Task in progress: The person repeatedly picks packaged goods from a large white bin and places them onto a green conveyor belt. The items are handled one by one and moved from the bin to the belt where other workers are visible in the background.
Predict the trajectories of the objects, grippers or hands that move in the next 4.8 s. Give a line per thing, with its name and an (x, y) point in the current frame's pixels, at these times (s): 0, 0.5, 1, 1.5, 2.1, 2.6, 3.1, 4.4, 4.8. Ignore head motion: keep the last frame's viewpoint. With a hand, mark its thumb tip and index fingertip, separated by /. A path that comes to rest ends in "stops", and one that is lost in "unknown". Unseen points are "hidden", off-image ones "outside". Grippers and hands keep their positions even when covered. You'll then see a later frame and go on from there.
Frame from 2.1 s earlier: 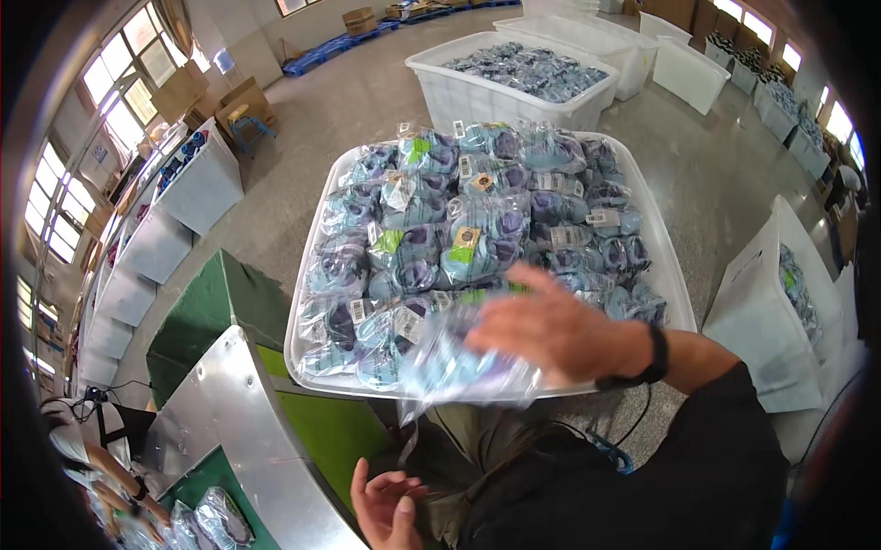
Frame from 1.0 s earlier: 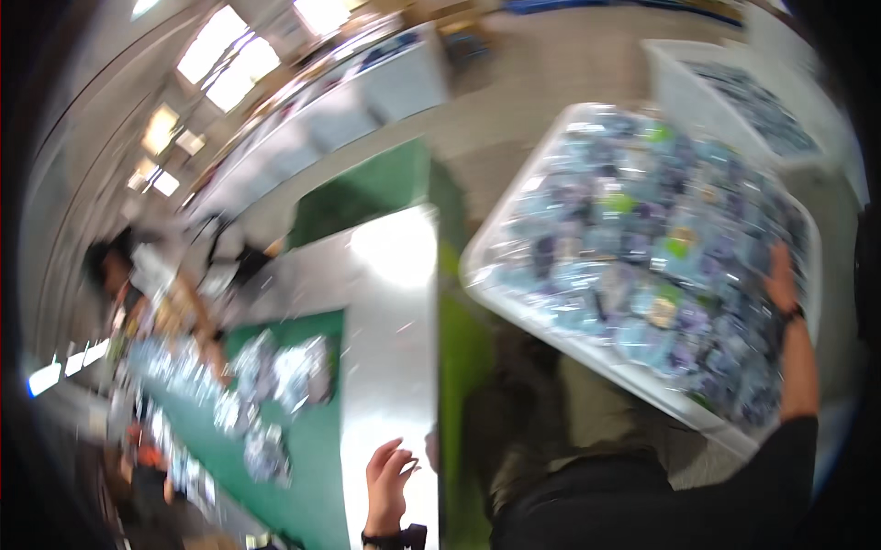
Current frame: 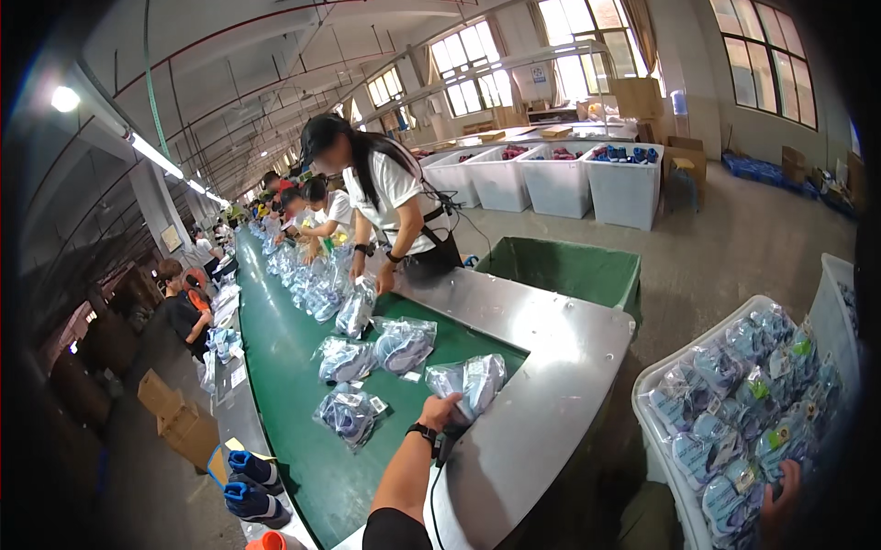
bagged pair of light blue shoes: (465, 385) (499, 455) (562, 461) (701, 494) (785, 501) hidden hidden hidden hidden
bagged pair of light blue shoes: (350, 414) (350, 414) (350, 414) (350, 414) (350, 414) (350, 414) (361, 439) (422, 412) (454, 425)
left hand: (459, 393)/(447, 396) (446, 460)/(442, 447) (531, 453)/(535, 442) (639, 515)/(637, 487) (566, 516)/(575, 498) (493, 488)/(494, 471) (335, 429)/(322, 436) (395, 405)/(390, 401) (405, 427)/(421, 416)
right hand: (774, 492)/(787, 466) (720, 492)/(725, 468) (622, 515)/(625, 485) (675, 523)/(681, 504) (760, 539)/(780, 521) unknown

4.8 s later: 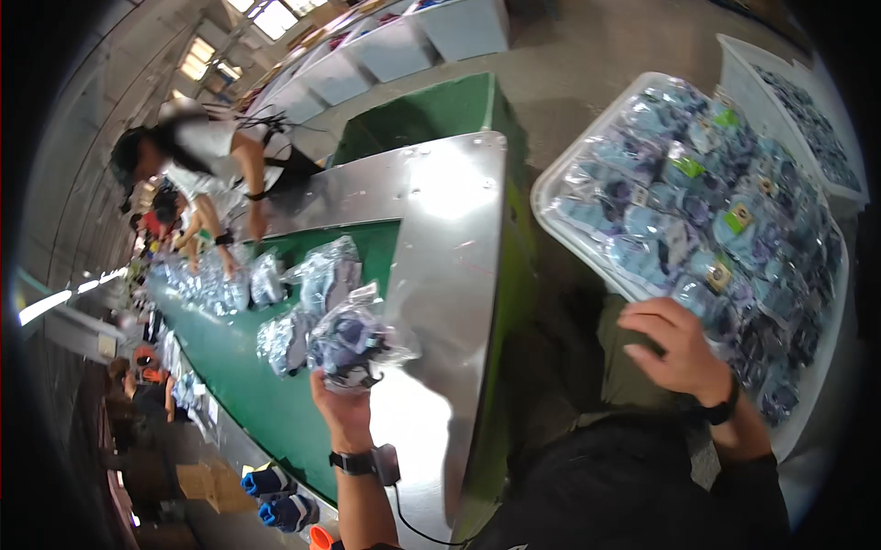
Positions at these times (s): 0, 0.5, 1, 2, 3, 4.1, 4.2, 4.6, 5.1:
bagged pair of light blue shoes: (354, 341) (667, 338) (775, 344) hidden (757, 348) stops
bagged pair of light blue shoes: (328, 275) (328, 275) (328, 275) (347, 282) (401, 329) (613, 349) (666, 347) (823, 377) (783, 399)
left hand: (320, 368)/(330, 346) (624, 391)/(607, 336) (571, 383)/(577, 360) (330, 296)/(310, 294) (384, 376)/(361, 346) (546, 351)/(536, 315) (588, 374)/(580, 317) (526, 351)/(532, 327) (432, 339)/(433, 325)
right hand: (632, 352)/(627, 324) (649, 389)/(654, 357) (784, 388)/(793, 366) (771, 322)/(771, 312) (697, 348)/(696, 342) (593, 398)/(591, 365) (667, 390)/(669, 359) (813, 416)/(828, 393) (788, 386)/(799, 376)

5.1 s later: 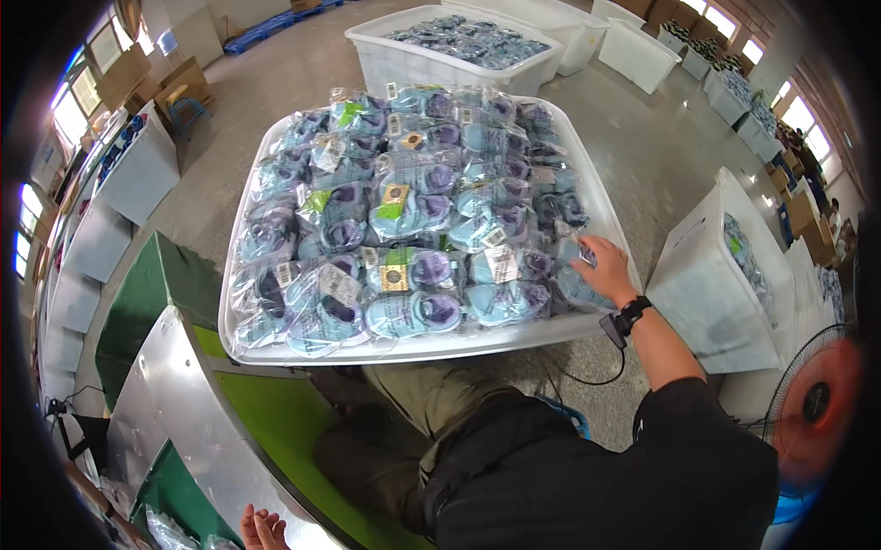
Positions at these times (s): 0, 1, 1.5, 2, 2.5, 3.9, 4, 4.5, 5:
bagged pair of light blue shoes: hidden outside (316, 517) (411, 398) (575, 176) hidden hidden hidden (565, 210)
bagged pair of light blue shoes: (160, 540) (160, 540) (160, 540) (160, 540) hidden (185, 501) (186, 499) (234, 508) (257, 407)
left hand: (258, 520)/(251, 507) outside outside/(306, 543) (433, 440)/(418, 425) (292, 476)/(262, 462) (194, 517)/(196, 516) (201, 516)/(193, 515) (234, 540)/(226, 535) (267, 475)/(232, 438)
right hand: (581, 259)/(585, 241) (454, 290)/(433, 278) outside (426, 420)/(413, 402) (605, 200)/(599, 163) (452, 262)/(437, 254) (442, 272)/(427, 264) (404, 339)/(380, 335) (329, 506)/(297, 500)

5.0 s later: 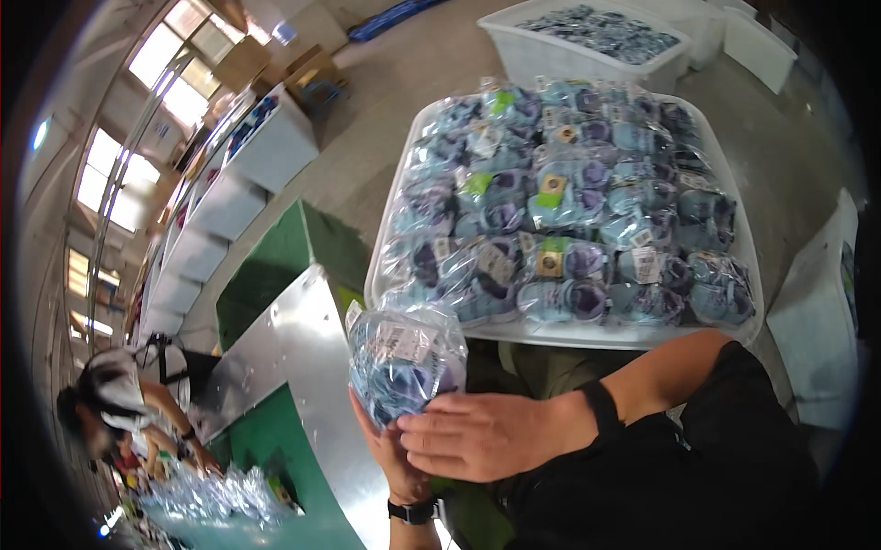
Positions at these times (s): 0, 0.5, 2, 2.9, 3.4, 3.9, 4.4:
bagged pair of light blue shoes: (406, 363) (515, 315) (693, 157) hidden hidden hidden hidden
bagged pair of light blue shoes: (271, 495) (271, 495) (271, 495) (271, 495) (302, 474) (314, 478) (352, 470)
left hand: (389, 426)/(360, 389) (473, 370)/(448, 343) (432, 467)/(422, 458) (346, 473)/(327, 467) (297, 488)/(293, 500) (329, 506)/(299, 506) (351, 494)/(328, 490)
right hand: (446, 462)/(417, 452) (529, 373)/(507, 349) (692, 178)/(694, 161) (649, 187)/(638, 167) (587, 296)/(573, 280) (558, 333)/(543, 322) (524, 373)/(504, 361)

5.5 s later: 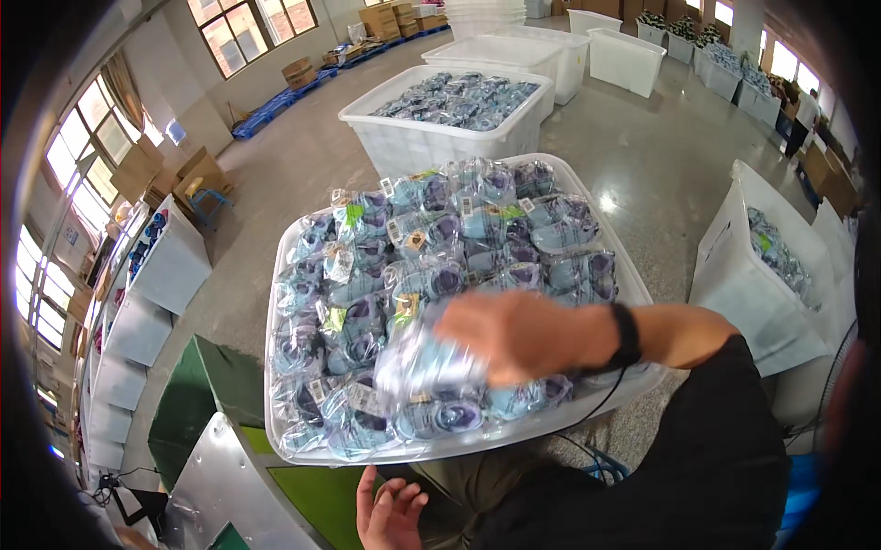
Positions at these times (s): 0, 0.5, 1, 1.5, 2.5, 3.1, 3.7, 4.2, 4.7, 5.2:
bagged pair of light blue shoes: (434, 353) (538, 156) (537, 174) stops
bagged pair of light blue shoes: outside outside outside outside outside outside outside outside outside (447, 294)
left hand: (382, 496)/(374, 469) outside/(361, 536) outside/(380, 549) outside/(436, 542) outside outside outside outside outside/(358, 538) (415, 517)/(399, 492)
right hand: (483, 358)/(458, 334) (572, 165)/(563, 149) (539, 207)/(539, 191) (491, 235)/(475, 211) (459, 446)/(432, 440) (441, 487)/(415, 484) (407, 535)/(378, 533) (398, 528)/(372, 526) (387, 520)/(400, 503) (478, 229)/(472, 240)

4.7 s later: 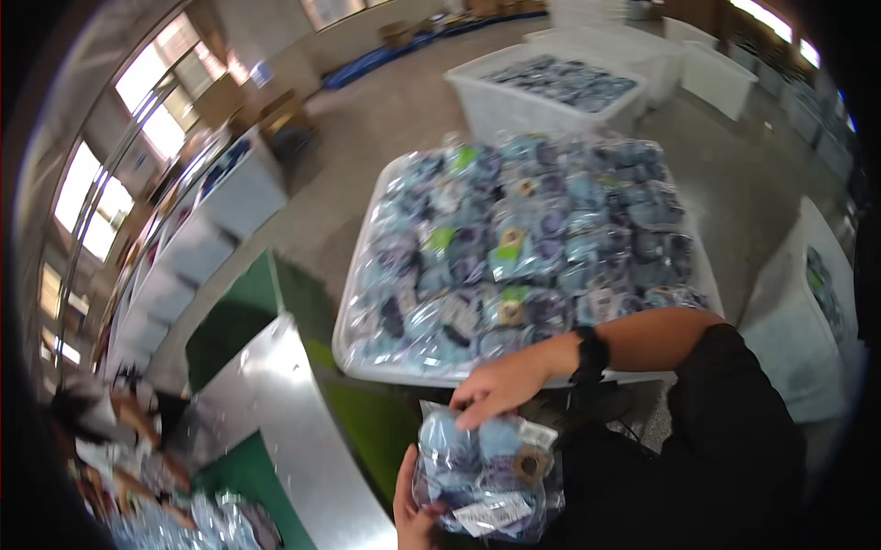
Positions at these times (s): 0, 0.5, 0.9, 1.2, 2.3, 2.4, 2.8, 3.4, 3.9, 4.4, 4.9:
bagged pair of light blue shoes: (485, 474) (573, 209) (629, 136) (626, 142) (624, 148) (626, 148) (623, 147) hidden hidden hidden hidden
bagged pair of light blue shoes: (251, 522) (251, 522) (251, 522) (251, 522) (251, 522) (251, 522) (251, 522) (267, 517) (285, 503) (341, 525) (323, 513)
left hand: (442, 500)/(416, 451) (477, 440)/(464, 415) (501, 464)/(485, 448) (511, 464)/(495, 446) (494, 483)/(479, 468) (492, 480)/(479, 465) (498, 471)/(482, 458) (290, 514)/(266, 513) (287, 521)/(278, 529) outside (334, 526)/(312, 549)
right hand: (462, 428)/(469, 421) (594, 177)/(585, 188) (650, 147)/(647, 158) (646, 155)/(642, 168) (620, 159)/(623, 140) (624, 164)/(625, 143) (624, 159)/(629, 142) (572, 233)/(559, 197) (500, 323)/(462, 285) (464, 419)/(426, 401) (460, 465)/(422, 452)

